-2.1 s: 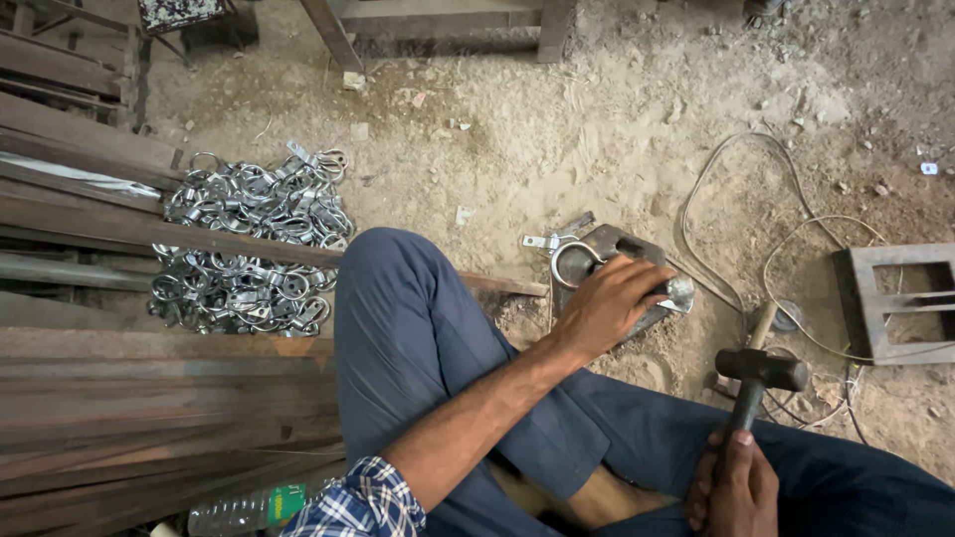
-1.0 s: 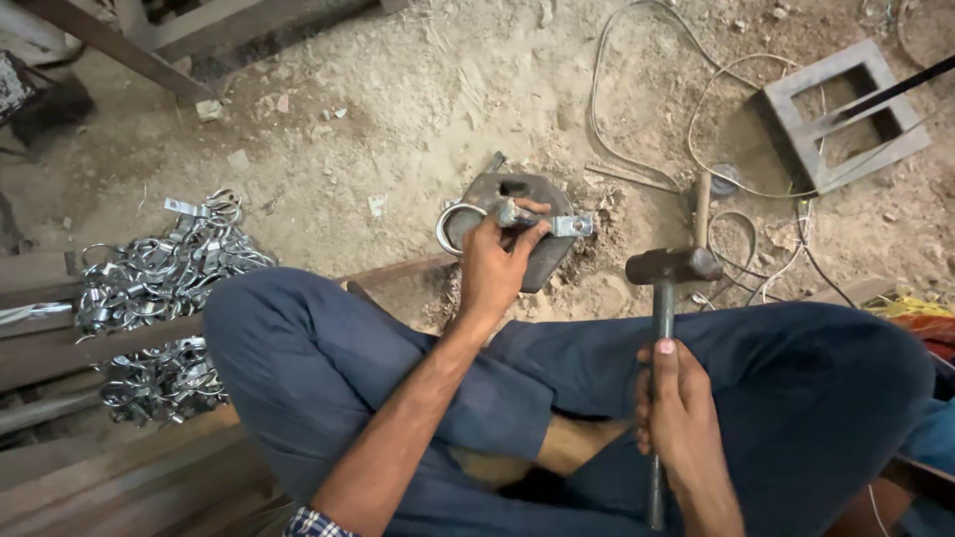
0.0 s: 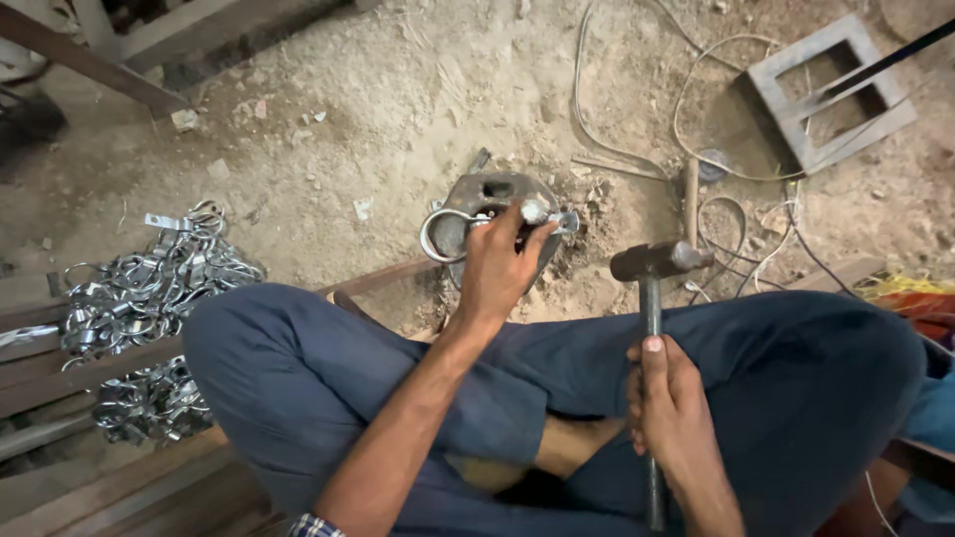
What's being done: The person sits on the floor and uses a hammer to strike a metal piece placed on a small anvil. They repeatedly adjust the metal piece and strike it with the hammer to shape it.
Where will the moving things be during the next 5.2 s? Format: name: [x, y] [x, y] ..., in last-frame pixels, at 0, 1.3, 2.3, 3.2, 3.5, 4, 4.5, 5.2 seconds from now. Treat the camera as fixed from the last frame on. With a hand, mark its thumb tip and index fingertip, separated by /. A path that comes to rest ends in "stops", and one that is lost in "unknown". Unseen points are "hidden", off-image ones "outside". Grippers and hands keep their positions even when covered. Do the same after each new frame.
dark steel-handled hammer: [651, 316] [666, 315] [654, 310] [595, 260] [672, 284] [684, 311] [686, 307] [678, 303]
steel punch: [530, 216] [484, 219] [540, 219] [550, 220] [557, 221] [525, 229] [437, 188] [466, 284]
left hand: [553, 224]/[531, 199] [517, 219]/[511, 211] [559, 230]/[541, 204] [561, 228]/[550, 201] [567, 232]/[559, 205] [558, 227]/[542, 213] [452, 209]/[457, 193] [493, 295]/[498, 273]
right hand: [653, 340]/[628, 363] [683, 337]/[646, 357] [665, 340]/[641, 361] [577, 314]/[606, 278] [689, 326]/[666, 382] [683, 337]/[663, 357] [689, 337]/[663, 352] [680, 334]/[659, 349]

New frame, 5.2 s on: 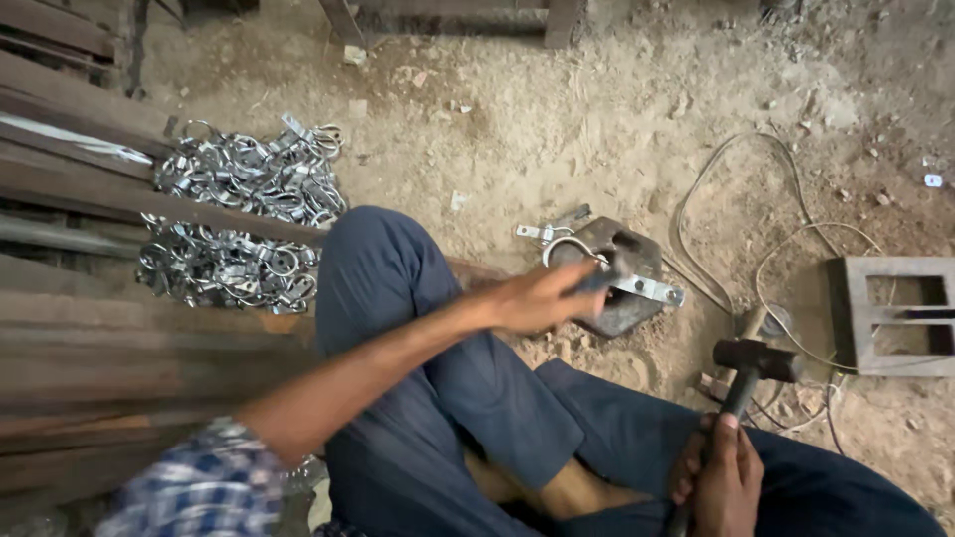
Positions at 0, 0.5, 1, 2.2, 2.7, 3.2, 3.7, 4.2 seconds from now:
dark steel-handled hammer: [740, 392] [738, 392] [743, 396] [724, 381] [731, 389] stops
steel punch: [592, 282] [452, 534] [411, 516] [411, 516] [472, 453] [534, 389] [654, 222] [633, 230]
shiny metal strap with ring: [621, 282] [621, 282] [617, 274] [569, 248] stops
left hand: [601, 304]/[606, 290] outside/[434, 507] [571, 245]/[561, 207] [507, 377]/[503, 379] [446, 515]/[452, 506] [556, 365]/[565, 374] [652, 247]/[655, 223] [643, 252]/[642, 229]
right hand: [730, 419]/[701, 424] [728, 419]/[697, 426] [732, 418]/[702, 426] [713, 400]/[681, 411] [720, 414]/[689, 423] [727, 415]/[695, 419] stops

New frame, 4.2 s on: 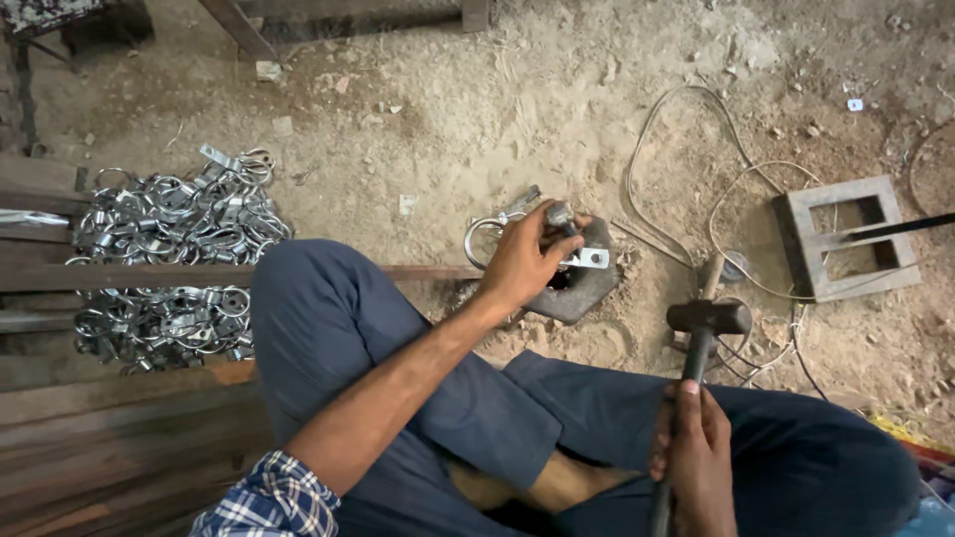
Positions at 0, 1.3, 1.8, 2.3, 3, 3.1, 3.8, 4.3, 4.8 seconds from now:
dark steel-handled hammer: [697, 355] [691, 354] [725, 321] [690, 279] [747, 287] [766, 293] [727, 290] [712, 329] [665, 321]
steel punch: [563, 222] [588, 244] [595, 246] [595, 247] [595, 243] [598, 244] [588, 242] [539, 196] [502, 181]
left hand: [580, 240]/[576, 216] [597, 263]/[593, 230] [599, 263]/[596, 233] [599, 261]/[597, 230] [596, 262]/[595, 235] [595, 260]/[595, 233] [592, 255]/[587, 231] [558, 208]/[551, 196] [515, 197]/[510, 175]
right hand: [691, 383]/[663, 397] [696, 383]/[662, 398] [704, 365]/[688, 379] [668, 337]/[671, 341] [714, 341]/[706, 354] [703, 339]/[707, 349] [696, 331]/[706, 328] [726, 344]/[687, 357] [674, 324]/[652, 343]

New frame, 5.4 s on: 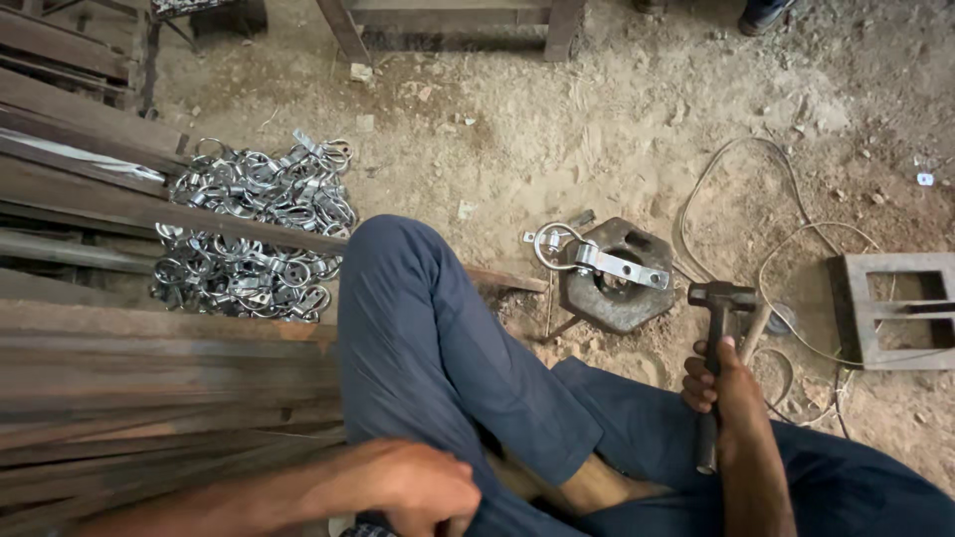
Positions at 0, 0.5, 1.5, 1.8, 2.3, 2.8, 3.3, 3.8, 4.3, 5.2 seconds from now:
dark steel-handled hammer: [718, 331] [721, 332] [715, 307] [747, 291] [664, 293] [741, 290] [715, 322] [683, 334] stops
steel punch: [510, 342] [434, 490] stops
shiny metal strap with ring: [598, 260] [598, 260] [612, 246] [605, 252] [594, 252] [607, 258] [602, 252] [605, 252] stops
left hand: outside [582, 280]/[595, 249] [594, 238]/[578, 225] [582, 255]/[561, 223] [575, 250]/[555, 218] [583, 261]/[558, 226] [569, 281]/[566, 212] [582, 259]/[578, 219] [551, 240]/[565, 211] [567, 269]/[586, 219]
right hand: [724, 339]/[697, 352] [727, 338]/[702, 352] [717, 321]/[689, 342] [731, 321]/[714, 331] [661, 320]/[650, 336] [675, 322]/[678, 335] [710, 348]/[686, 372] [666, 354]/[671, 375] stops

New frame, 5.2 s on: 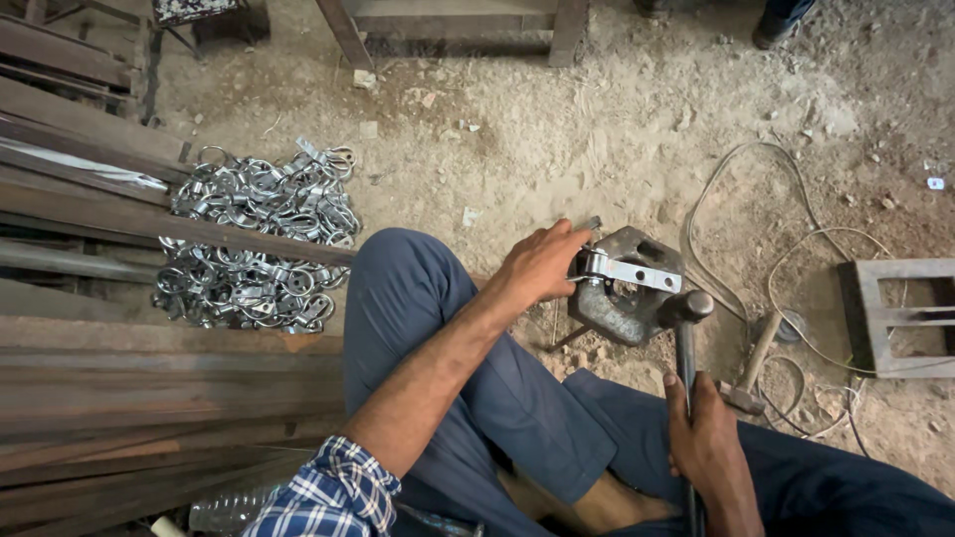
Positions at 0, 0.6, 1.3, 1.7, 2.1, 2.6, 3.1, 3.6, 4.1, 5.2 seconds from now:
right hand: [668, 377]/[679, 394] [669, 373]/[680, 387] [669, 370]/[683, 386] [672, 372]/[682, 390] [673, 373]/[681, 390] [672, 372]/[684, 387] [671, 373]/[681, 394] [670, 375]/[682, 395] [668, 372]/[685, 386] [685, 400]/[725, 357]

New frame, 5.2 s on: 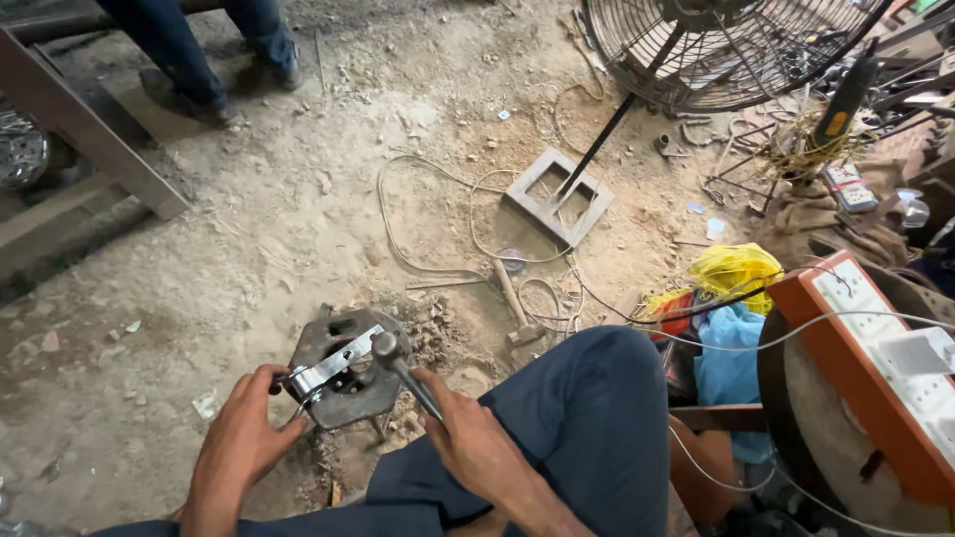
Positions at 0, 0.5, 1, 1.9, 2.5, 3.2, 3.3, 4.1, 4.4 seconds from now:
dark steel-handled hammer: [410, 382] [419, 388] [404, 391] [406, 386] [409, 388] [394, 398] stops
left hand: [305, 419]/[283, 371] [307, 409]/[271, 357] [313, 414]/[284, 363] [338, 405]/[280, 353] [293, 361]/[267, 346] [275, 356]/[266, 342] [274, 355]/[265, 342] [248, 361]/[342, 345] [258, 353]/[345, 347]
right hand: [425, 422]/[420, 368] [403, 444]/[448, 369] [420, 420]/[433, 403] [431, 393]/[458, 406] [434, 389]/[465, 405] [452, 389]/[436, 376] [450, 390]/[441, 381] [336, 501]/[280, 436] [335, 510]/[302, 412]

